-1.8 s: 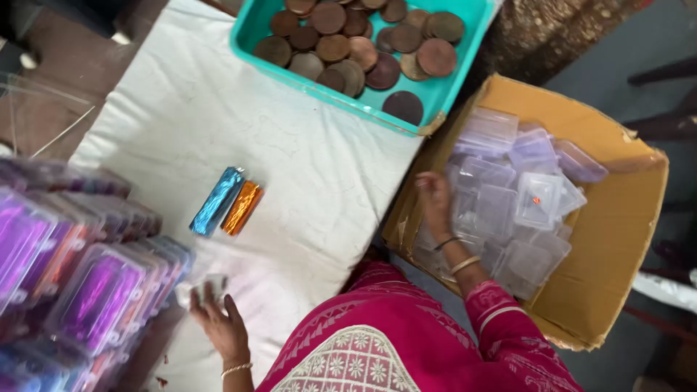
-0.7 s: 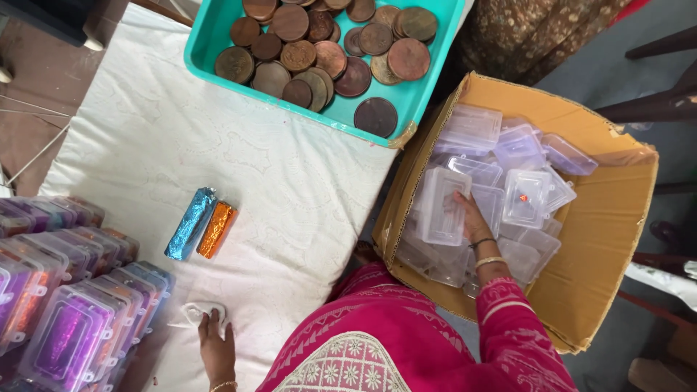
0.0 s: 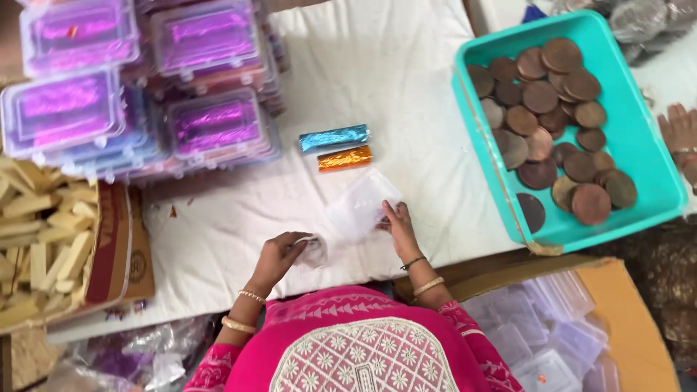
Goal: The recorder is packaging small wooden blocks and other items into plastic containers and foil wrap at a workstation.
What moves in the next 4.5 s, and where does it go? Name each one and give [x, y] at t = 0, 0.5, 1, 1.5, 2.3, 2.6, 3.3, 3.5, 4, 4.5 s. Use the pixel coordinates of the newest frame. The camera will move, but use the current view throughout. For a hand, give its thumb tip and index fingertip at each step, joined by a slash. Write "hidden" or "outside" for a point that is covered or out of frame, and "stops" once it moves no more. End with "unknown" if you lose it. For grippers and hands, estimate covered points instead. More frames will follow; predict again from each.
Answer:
clear plastic hinged box: [363, 205] [360, 213] [362, 209] [361, 212] [356, 221] [361, 222] [357, 219] [362, 216] [363, 210] [356, 209]
small white wiping cloth: [311, 250] [380, 227] [349, 224] [359, 227] [384, 194] [335, 221] [385, 217] [345, 240] [378, 219] [375, 241]
left hand: [305, 241]/[308, 232] [341, 250]/[332, 210] [349, 252]/[333, 214] [347, 253]/[332, 214] [307, 205]/[326, 206] [312, 201]/[331, 210] [315, 195]/[334, 203] [325, 198]/[336, 198] [339, 224]/[344, 199] [341, 249]/[345, 216]
right hand: [387, 204]/[387, 199] [379, 221]/[380, 212] [334, 238]/[335, 205] [350, 241]/[345, 216] [367, 199]/[377, 192] [335, 227]/[328, 214] [383, 227]/[379, 212] [333, 264]/[332, 242] [365, 234]/[365, 222] [369, 239]/[368, 238]

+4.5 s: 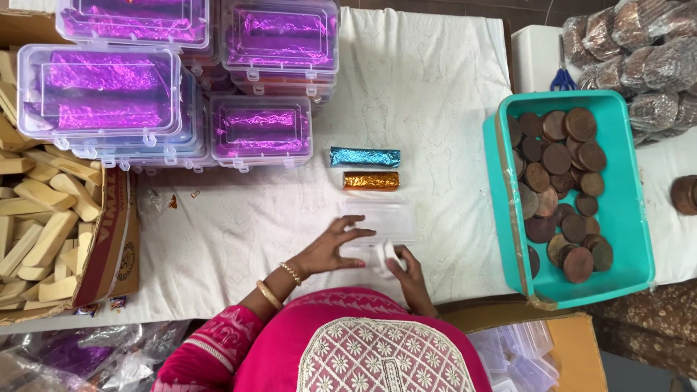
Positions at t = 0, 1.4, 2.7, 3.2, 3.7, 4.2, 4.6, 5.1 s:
clear plastic hinged box: [378, 226] [380, 213] [386, 213] [386, 214] [383, 215] stops
small white wiping cloth: [384, 258] [244, 188] stops
blue foil-wrapped packet: [365, 158] [377, 151] [378, 242] [392, 214] [386, 214] stops
left hand: [364, 268]/[373, 235] [361, 164]/[371, 134] [361, 257]/[369, 240] [382, 230]/[380, 209] [375, 224]/[382, 205] [371, 222]/[377, 205] [362, 218]/[369, 202] [356, 219]/[357, 212]
right hand: [388, 260]/[384, 257] [422, 216]/[426, 209] [423, 201]/[422, 189] [424, 201]/[421, 190] [411, 218]/[416, 211] [394, 223]/[402, 210] stops

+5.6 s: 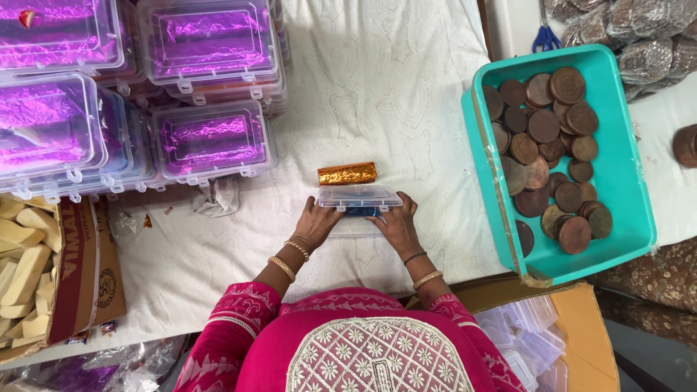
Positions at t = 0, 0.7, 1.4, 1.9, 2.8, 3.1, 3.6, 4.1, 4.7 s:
orange foil-wrapped packet: [347, 174] [347, 174] [347, 174] [347, 174] [345, 175] [344, 175] [370, 165] [403, 242] [353, 224]
left hand: [329, 217]/[342, 207] [339, 217]/[334, 204] [337, 216]/[333, 193] [337, 217]/[329, 202] [331, 219]/[326, 199] [331, 221]/[325, 200] stops
right hand: [366, 219]/[374, 199] [364, 222]/[375, 198] [365, 218]/[375, 195] [364, 219]/[376, 198] [364, 181]/[358, 162] [359, 189]/[349, 163] [380, 186]/[380, 163] [413, 261]/[410, 237] [368, 236]/[368, 215]

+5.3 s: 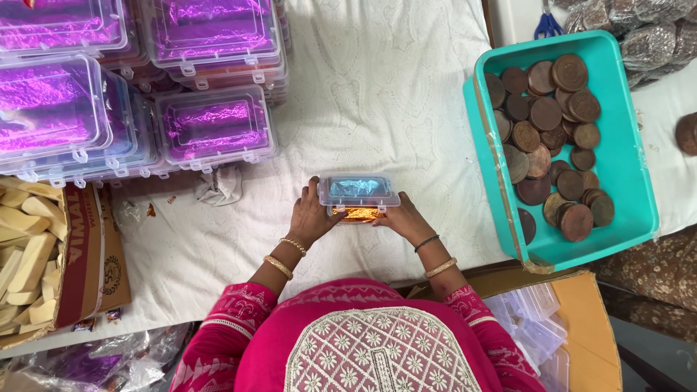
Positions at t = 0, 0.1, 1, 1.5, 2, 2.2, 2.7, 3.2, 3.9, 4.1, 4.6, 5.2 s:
blue foil-wrapped packet: [357, 188] [357, 188] [357, 188] [362, 188] [368, 190] [367, 197] [372, 201] stops
left hand: [345, 217]/[328, 184] [345, 216]/[328, 184] [333, 225]/[330, 218] [356, 213]/[355, 184] [342, 208]/[350, 188] [341, 206]/[352, 188] [345, 207]/[356, 186] [353, 217]/[356, 190] [356, 215]/[350, 192] [354, 211]/[351, 192] [355, 210]/[349, 191] [347, 225]/[347, 204]
right hand: [373, 225]/[376, 202] [373, 225]/[376, 209] [382, 212]/[382, 192] [371, 209]/[379, 185] [374, 203]/[379, 190] [372, 206]/[373, 191] [371, 204]/[375, 192] [375, 204]/[373, 191] [381, 199]/[386, 196] [381, 200]/[386, 198] [390, 200]/[399, 179] [388, 218]/[385, 200]

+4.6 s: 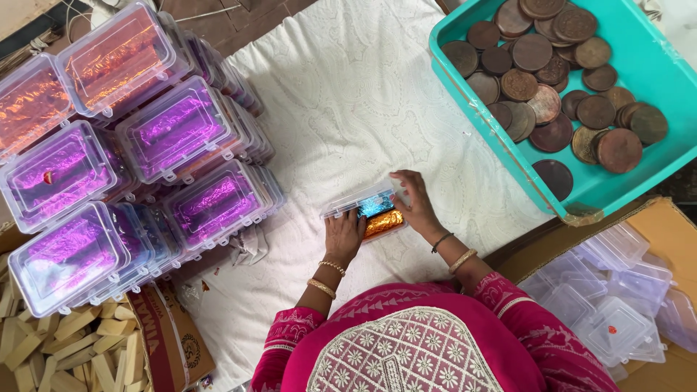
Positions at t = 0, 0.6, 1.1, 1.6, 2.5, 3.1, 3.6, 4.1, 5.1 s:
clear plastic hinged box: [366, 211] [365, 215] [364, 212] [366, 213] [362, 210] [228, 148] [190, 122] [179, 124] [177, 116]
blue foil-wrapped packet: [371, 205] [365, 205] [359, 202] [363, 202] [358, 196] [216, 129] [180, 106] [170, 109] [167, 100]
orange foil-wrapped packet: [382, 223] [376, 225] [370, 222] [372, 221] [370, 220] [245, 160] [205, 130] [201, 126] [203, 115]
left hand: [365, 217]/[356, 202] [361, 234]/[354, 215] [354, 251]/[339, 228] [365, 245]/[348, 208] [345, 236]/[318, 205] [216, 185]/[174, 172] [188, 163]/[162, 149] [209, 154]/[186, 127] [203, 148]/[202, 115]
right hand: [390, 197]/[389, 175] [396, 215]/[385, 199] [401, 232]/[383, 202] [391, 232]/[386, 203] [393, 232]/[393, 199] [282, 166]/[265, 123] [239, 135]/[223, 100] [247, 126]/[255, 110] [240, 126]/[240, 134]

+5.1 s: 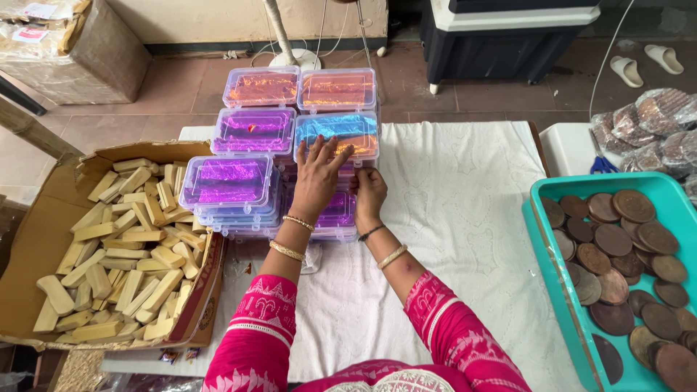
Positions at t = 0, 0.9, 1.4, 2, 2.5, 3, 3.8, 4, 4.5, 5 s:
small white wiping cloth: [311, 259] [311, 259] [322, 255] [403, 320] [406, 321] [405, 325] [404, 327] [406, 323] [396, 333] [372, 297]
orange foil-wrapped packet: [351, 147] [334, 147] stops
bunch of pale wooden blocks: hidden hidden hidden hidden hidden hidden [153, 284] [143, 276] [258, 301] [364, 293]
left hand: [333, 167]/[350, 146] [346, 233]/[355, 222] [334, 282]/[333, 261] [269, 315]/[269, 304] [192, 287]/[179, 274] [171, 266]/[183, 286] [165, 284]/[156, 289] [135, 271]/[147, 269] [236, 291]/[262, 261] [358, 273]/[375, 262]
right hand: [360, 168]/[356, 173] [422, 333]/[426, 336] [410, 324]/[411, 327] [413, 331]/[403, 313] [407, 339]/[406, 322] [405, 341]/[403, 323] [404, 341]/[402, 324] [406, 340]/[403, 323] [400, 336]/[396, 326] [374, 328]/[364, 305]

